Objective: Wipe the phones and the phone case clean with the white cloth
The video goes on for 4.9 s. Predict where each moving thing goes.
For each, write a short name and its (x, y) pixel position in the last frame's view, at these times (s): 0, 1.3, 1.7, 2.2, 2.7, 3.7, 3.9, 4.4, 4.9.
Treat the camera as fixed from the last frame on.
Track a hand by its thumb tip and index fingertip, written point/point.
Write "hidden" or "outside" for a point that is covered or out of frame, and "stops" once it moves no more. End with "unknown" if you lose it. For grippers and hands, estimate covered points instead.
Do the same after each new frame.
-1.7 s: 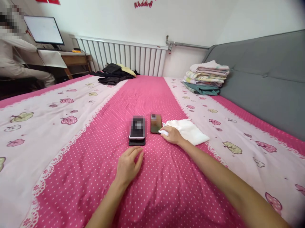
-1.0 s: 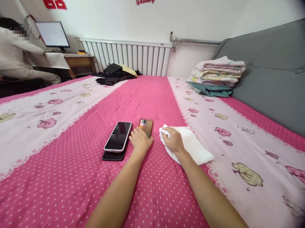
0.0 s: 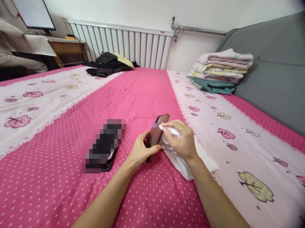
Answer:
iridescent blue phone: (156, 133) (138, 124) (145, 125) (147, 125) (147, 125) (140, 126) (138, 124) (148, 130) (159, 138)
translucent brown phone case: (156, 134) (138, 125) (145, 125) (148, 126) (147, 125) (141, 127) (138, 125) (149, 130) (160, 139)
left hand: (162, 146)/(157, 133) (150, 133)/(136, 124) (148, 132)/(139, 121) (150, 133)/(140, 121) (149, 132)/(138, 121) (144, 131)/(139, 122) (151, 134)/(133, 122) (153, 141)/(140, 120) (159, 150)/(152, 126)
right hand: (166, 129)/(162, 126) (146, 149)/(152, 143) (155, 141)/(158, 138) (154, 144)/(154, 137) (150, 142)/(159, 139) (151, 148)/(145, 141) (151, 149)/(146, 150) (165, 136)/(163, 133) (172, 141)/(175, 138)

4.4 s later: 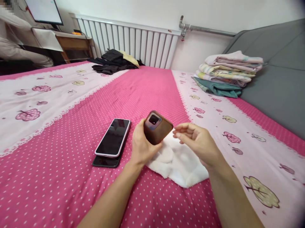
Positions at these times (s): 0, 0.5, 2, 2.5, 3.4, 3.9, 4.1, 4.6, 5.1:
iridescent blue phone: (157, 129) (168, 138) (161, 130) (159, 129) (176, 125) (156, 136) (144, 128) (139, 126) (144, 128)
translucent brown phone case: (157, 130) (169, 139) (161, 130) (157, 132) (150, 135) (154, 123) stops
white cloth: (180, 162) (180, 162) (180, 162) (180, 162) (180, 162) (180, 162) (180, 162) (184, 154) (186, 160)
left hand: (160, 140)/(148, 119) (167, 149)/(161, 125) (163, 140)/(153, 120) unknown
right hand: (174, 136)/(173, 133) (182, 142)/(185, 138) (166, 141)/(170, 135) (156, 137)/(155, 135) (184, 122)/(185, 124) (170, 127)/(168, 132) (169, 136)/(170, 135) (139, 174)/(137, 169) (166, 142)/(160, 137)

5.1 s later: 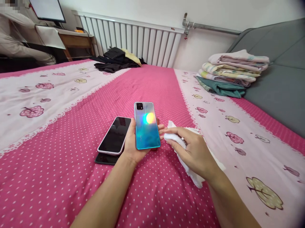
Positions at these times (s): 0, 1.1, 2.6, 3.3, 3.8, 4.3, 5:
iridescent blue phone: (147, 126) (152, 129) stops
white cloth: (191, 158) (196, 153) (181, 174) hidden hidden (161, 175) (166, 183)
left hand: (134, 118)/(157, 121) (141, 121)/(163, 123) (140, 120)/(167, 126) (138, 120)/(166, 125) stops
right hand: (170, 141)/(163, 135) (164, 145)/(159, 146) outside unknown

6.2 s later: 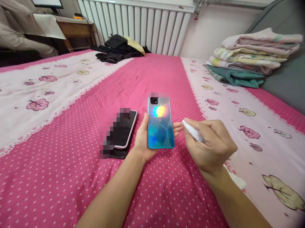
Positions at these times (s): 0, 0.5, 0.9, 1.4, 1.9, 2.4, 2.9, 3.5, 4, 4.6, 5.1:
iridescent blue phone: (161, 124) (164, 125) (158, 122) (164, 122) (161, 122) (170, 129) (164, 125) (170, 129) (153, 120) (166, 127) (161, 125)
white cloth: (195, 133) (220, 157) (215, 156) (216, 156) (213, 155) (226, 160) (216, 154) (226, 155) (217, 151) (225, 153) (213, 152)
left hand: (147, 114)/(173, 117) (153, 117)/(171, 118) (147, 115)/(172, 119) (152, 118)/(178, 123) (149, 118)/(177, 125) (160, 121)/(179, 123) (150, 117)/(180, 123) (158, 120)/(177, 121) (140, 113)/(164, 112) (153, 118)/(172, 118) (148, 117)/(174, 120)
right hand: (189, 124)/(187, 120) (174, 133)/(171, 130) (161, 145)/(154, 135) (163, 141)/(155, 138) (160, 150)/(151, 150) (180, 128)/(174, 124) (162, 148)/(153, 148) (182, 124)/(177, 119) (168, 143)/(161, 142) (181, 127)/(174, 122) (164, 150)/(157, 152)

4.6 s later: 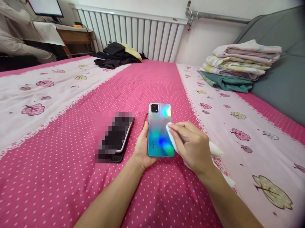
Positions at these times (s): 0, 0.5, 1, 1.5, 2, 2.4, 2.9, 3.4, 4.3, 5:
iridescent blue phone: (161, 130) (156, 129) (158, 129) (165, 127) (180, 122) (180, 139) (179, 140) (168, 136) (169, 142) (171, 147)
white cloth: (213, 155) (203, 154) (203, 154) (208, 158) (179, 135) (197, 151) (205, 158) (203, 157) (202, 166) (201, 161)
left hand: (148, 122)/(166, 123) (144, 121)/(169, 124) (145, 122)/(170, 125) (154, 124)/(172, 130) (175, 139)/(184, 135) (191, 154)/(190, 137) (183, 149)/(191, 148) (156, 126)/(185, 139) (157, 125)/(185, 140) (162, 127)/(192, 155)
right hand: (173, 130)/(167, 126) (158, 153)/(151, 155) (157, 155)/(150, 158) (160, 140)/(153, 138) (182, 129)/(175, 123) (200, 122)/(194, 115) (203, 120)/(199, 114) (198, 122)/(196, 118) (182, 135)/(175, 136) (195, 122)/(188, 120)

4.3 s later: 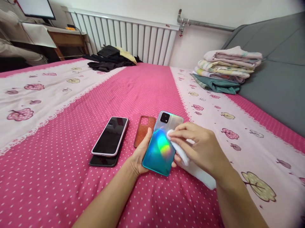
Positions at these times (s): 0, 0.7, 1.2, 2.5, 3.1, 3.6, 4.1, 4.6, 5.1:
iridescent blue phone: (163, 144) (165, 149) (164, 147) (166, 140) (165, 139) (168, 152) (173, 152) (169, 154) (167, 147)
white cloth: (193, 166) (192, 161) (206, 151) (203, 149) (204, 151) (172, 136) (187, 156) (174, 138) (188, 160)
left hand: (151, 128)/(178, 141) (155, 130)/(184, 156) (155, 130)/(177, 144) (154, 131)/(176, 145) (155, 131)/(171, 146) (166, 135)/(183, 147) (169, 140)/(185, 162) (168, 137)/(183, 149) (155, 131)/(184, 153)
right hand: (174, 137)/(168, 138) (185, 124)/(179, 122) (166, 138)/(159, 138) (161, 148)/(155, 149) (160, 143)/(155, 143) (175, 130)/(170, 127) (190, 122)/(186, 120) (178, 130)/(174, 126) (183, 130)/(178, 130)

